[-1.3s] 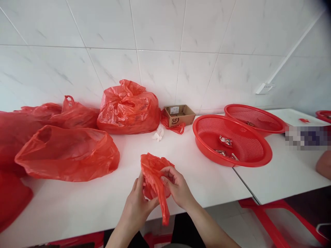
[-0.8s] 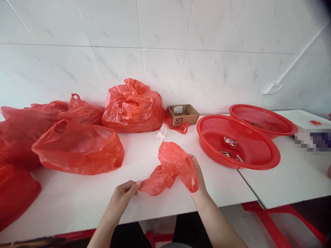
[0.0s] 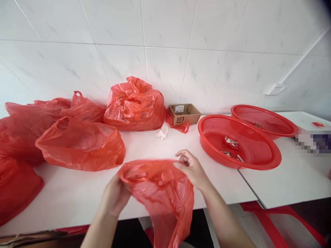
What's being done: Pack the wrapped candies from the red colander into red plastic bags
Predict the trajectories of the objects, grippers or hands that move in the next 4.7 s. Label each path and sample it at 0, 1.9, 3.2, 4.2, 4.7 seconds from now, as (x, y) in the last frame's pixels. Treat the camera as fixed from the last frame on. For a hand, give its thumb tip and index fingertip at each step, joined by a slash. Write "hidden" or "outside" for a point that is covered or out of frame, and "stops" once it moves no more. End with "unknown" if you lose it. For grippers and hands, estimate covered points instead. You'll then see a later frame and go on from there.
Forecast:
small red plastic bag: (161, 193) (155, 178) (174, 168) stops
red candy packet with white ends: hidden hidden hidden (222, 139) (185, 163)
left hand: (132, 168)/(136, 171) (119, 175)/(121, 161) (155, 175)/(154, 167) (153, 175)/(149, 165) (157, 174)/(151, 163)
right hand: (175, 162)/(176, 158) (180, 187)/(167, 175) (226, 159)/(219, 154) (222, 140)/(215, 133) (202, 151)/(191, 141)

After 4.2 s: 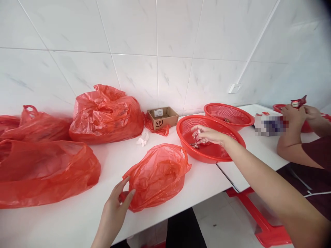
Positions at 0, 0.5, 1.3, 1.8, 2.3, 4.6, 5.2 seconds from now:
red candy packet with white ends: (198, 137) (166, 168) stops
dark red candy packet with white logo: hidden hidden (192, 133) (153, 172) stops
red and white patterned candy packet: (198, 142) (198, 142) (198, 142) (198, 142) (194, 137) (155, 188) (155, 188)
small red and orange wrapped candies: hidden hidden hidden hidden hidden (196, 152) (168, 149)
right hand: (197, 139)/(191, 132) (179, 152)/(168, 145) (189, 129)/(190, 132) (182, 134)/(179, 131) (192, 139)/(191, 135) (197, 158)/(194, 154) (164, 154)/(165, 149)

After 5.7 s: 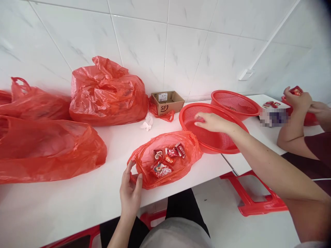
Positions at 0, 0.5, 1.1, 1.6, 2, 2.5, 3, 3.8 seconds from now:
small red plastic bag: (164, 158) (162, 160) (163, 159) (162, 160) (159, 161) (148, 174) (143, 204) (155, 177)
red plastic colander: (214, 128) (215, 129) (226, 135) (255, 142) stops
left hand: (141, 174)/(132, 161) (142, 172)/(132, 160) (141, 173)/(126, 162) (138, 175)/(129, 166) (119, 165)/(115, 166) (150, 155)/(149, 117) (142, 149)/(146, 163) (143, 162)/(154, 152)
right hand: (195, 126)/(194, 122) (239, 143)/(238, 142) (249, 149)/(249, 149) (240, 166)/(238, 168) (191, 128)/(192, 133) (156, 124)/(162, 127) (151, 158)/(154, 158) (155, 150)/(161, 159)

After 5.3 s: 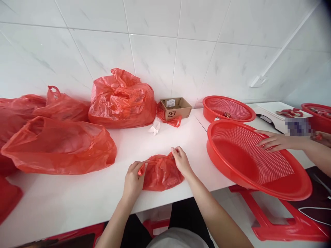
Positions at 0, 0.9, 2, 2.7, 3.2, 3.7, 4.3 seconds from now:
small red plastic bag: (161, 173) (162, 174) (164, 179) (157, 184) (156, 189) (151, 174) (154, 186)
left hand: (145, 166)/(149, 163) (158, 156)/(161, 166) (163, 169)/(163, 159) (153, 167)/(150, 176) (155, 160)/(147, 177) (154, 170)/(155, 167) (151, 169)/(146, 167)
right hand: (172, 149)/(173, 157) (159, 160)/(162, 163) (160, 133)/(165, 144) (146, 143)/(150, 147) (145, 149)/(142, 136) (160, 164)/(160, 156) (156, 174)/(154, 173)

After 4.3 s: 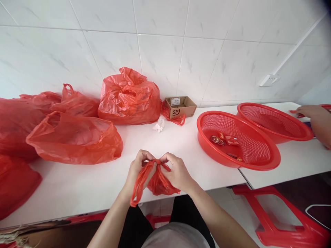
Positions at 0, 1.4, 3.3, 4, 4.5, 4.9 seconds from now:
small red plastic bag: (157, 178) (149, 177) hidden hidden hidden hidden
wide red plastic bag: (76, 139) (76, 139) (84, 141) (153, 171) (155, 171) (163, 167)
left hand: (155, 163)/(150, 161) (146, 158)/(146, 159) (99, 149)/(91, 142) (149, 182)/(149, 178) (158, 175)/(165, 170) (133, 171)/(138, 172)
right hand: (159, 167)/(157, 167) (166, 174)/(166, 174) (155, 181)/(152, 183) (161, 162)/(158, 161) (174, 170)/(166, 171) (197, 170)/(189, 168)

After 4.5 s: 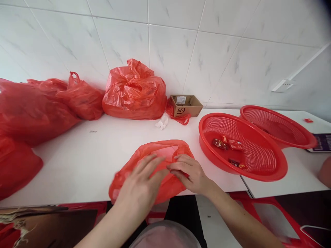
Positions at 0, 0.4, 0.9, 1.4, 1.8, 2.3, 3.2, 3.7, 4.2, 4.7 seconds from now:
wide red plastic bag: (154, 169) (162, 165) (159, 176) (161, 173) (159, 168) (157, 161) (156, 165) (166, 176) (169, 176) (163, 165)
dark brown patterned candy packet: (220, 144) (220, 144) (220, 144) (220, 144) (220, 144) (220, 144) (220, 144) (220, 144) (208, 138) (176, 158)
left hand: (158, 174)/(164, 170) (132, 166)/(137, 168) (137, 175)/(146, 174) (128, 168)/(127, 165) (136, 177)/(138, 176) (143, 167)/(140, 156) (138, 169)/(142, 162) (147, 170)/(150, 163) (151, 168)/(154, 162) (150, 165)/(150, 155)
right hand: (175, 171)/(166, 171) (197, 173)/(190, 170) (178, 165)/(174, 163) (188, 154)/(189, 152) (189, 149)/(189, 146) (169, 168)/(166, 163) (167, 167)/(166, 149) (200, 147)/(201, 134) (207, 139)/(205, 134) (174, 153)/(171, 149)

